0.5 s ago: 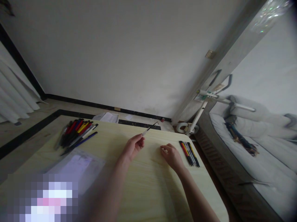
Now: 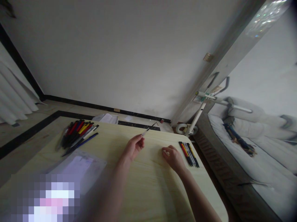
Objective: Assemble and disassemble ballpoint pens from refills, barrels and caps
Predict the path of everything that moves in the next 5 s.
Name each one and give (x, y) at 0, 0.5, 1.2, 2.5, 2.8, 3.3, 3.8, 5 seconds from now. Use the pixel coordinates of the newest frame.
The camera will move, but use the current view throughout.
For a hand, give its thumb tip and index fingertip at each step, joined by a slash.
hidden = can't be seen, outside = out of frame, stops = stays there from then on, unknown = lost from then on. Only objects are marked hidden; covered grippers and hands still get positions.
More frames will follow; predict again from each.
pen body with black ink refill: (147, 130) (148, 131) (147, 134) (148, 136) (150, 136) (152, 138) stops
translucent white pen barrel: hidden hidden hidden (157, 160) (131, 194) stops
right hand: (165, 152)/(162, 150) (164, 154)/(161, 152) (162, 157)/(159, 155) (165, 142)/(165, 142) (167, 141)/(167, 141) (167, 141)/(167, 141) (166, 142)/(166, 141) (163, 143)/(163, 142)

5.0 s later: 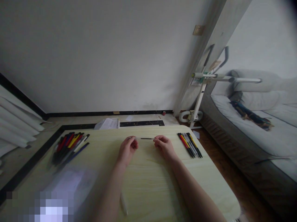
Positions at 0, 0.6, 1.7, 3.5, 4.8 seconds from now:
pen body with black ink refill: (142, 139) (142, 138) (139, 137) (130, 150) (123, 194)
left hand: (134, 139)/(135, 138) (134, 139)/(134, 138) (130, 138)/(132, 138) (122, 154)/(122, 154) (110, 201)/(110, 202)
right hand: (155, 141)/(156, 139) (155, 141)/(155, 141) (145, 155)/(143, 155) (138, 199)/(142, 198) (152, 217)/(151, 209)

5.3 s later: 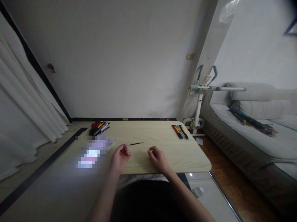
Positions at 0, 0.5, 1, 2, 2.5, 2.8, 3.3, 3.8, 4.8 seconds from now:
pen body with black ink refill: (132, 144) (135, 146) (136, 147) stops
right hand: (149, 152)/(149, 153) (157, 146)/(156, 147) (159, 146)/(158, 146) stops

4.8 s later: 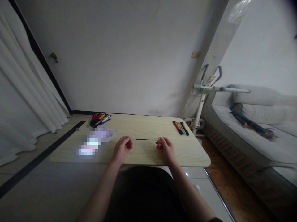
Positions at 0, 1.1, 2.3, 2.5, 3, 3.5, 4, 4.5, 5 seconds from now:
translucent white pen barrel: (155, 140) (153, 141) (152, 142) (153, 142) (151, 141) (149, 144) stops
right hand: (162, 138)/(159, 140) (160, 139)/(158, 140) (157, 142)/(155, 141) (157, 143)/(155, 140) (155, 143)/(153, 141) (153, 145)/(152, 143) stops

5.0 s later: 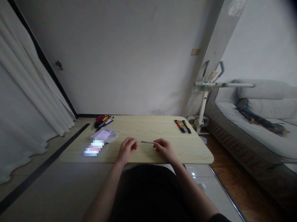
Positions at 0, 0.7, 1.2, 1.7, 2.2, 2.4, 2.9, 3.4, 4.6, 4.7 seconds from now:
left hand: (135, 141)/(135, 141) (135, 141)/(135, 141) (136, 141)/(136, 141) (137, 142)/(137, 141) (138, 142)/(139, 141) (138, 142)/(139, 141) (138, 142)/(139, 141) (138, 143)/(138, 141) (141, 143)/(139, 142) (141, 143)/(139, 142)

